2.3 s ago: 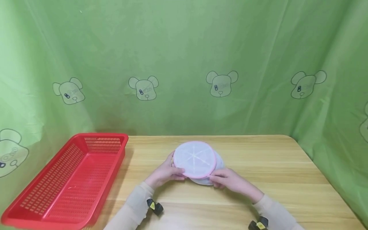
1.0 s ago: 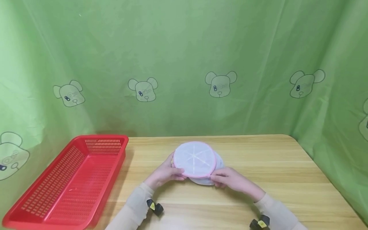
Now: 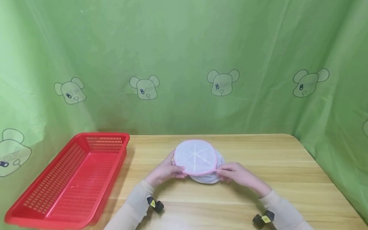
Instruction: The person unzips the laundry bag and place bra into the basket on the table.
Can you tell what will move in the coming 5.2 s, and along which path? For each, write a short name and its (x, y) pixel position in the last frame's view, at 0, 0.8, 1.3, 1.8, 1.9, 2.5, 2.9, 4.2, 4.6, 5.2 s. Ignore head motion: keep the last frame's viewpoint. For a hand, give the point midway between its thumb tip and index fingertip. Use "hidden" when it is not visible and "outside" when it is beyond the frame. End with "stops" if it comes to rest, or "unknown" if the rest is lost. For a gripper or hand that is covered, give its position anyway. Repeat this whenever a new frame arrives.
right hand: (226, 173) (228, 171) (228, 170) (226, 173) (225, 174) (222, 178) (221, 181) (223, 177) (224, 175) unknown

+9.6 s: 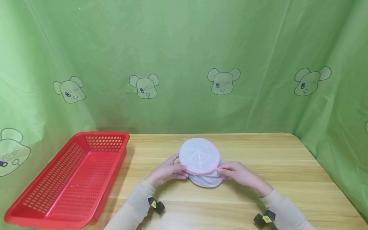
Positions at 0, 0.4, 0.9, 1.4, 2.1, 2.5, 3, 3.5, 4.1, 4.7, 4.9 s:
left hand: (194, 160) (195, 160) (197, 163) (198, 164) (197, 166) (196, 165) (196, 165) (195, 163) (195, 163) (200, 167) (201, 169)

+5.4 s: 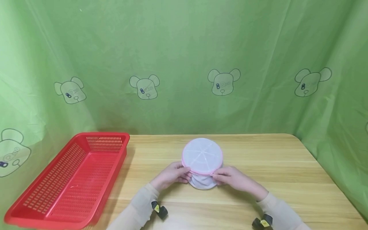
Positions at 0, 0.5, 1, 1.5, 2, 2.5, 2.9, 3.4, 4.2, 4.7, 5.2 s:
right hand: (223, 178) (224, 177) (225, 175) (226, 175) (227, 173) (230, 173) (228, 173) (224, 175) (220, 180) stops

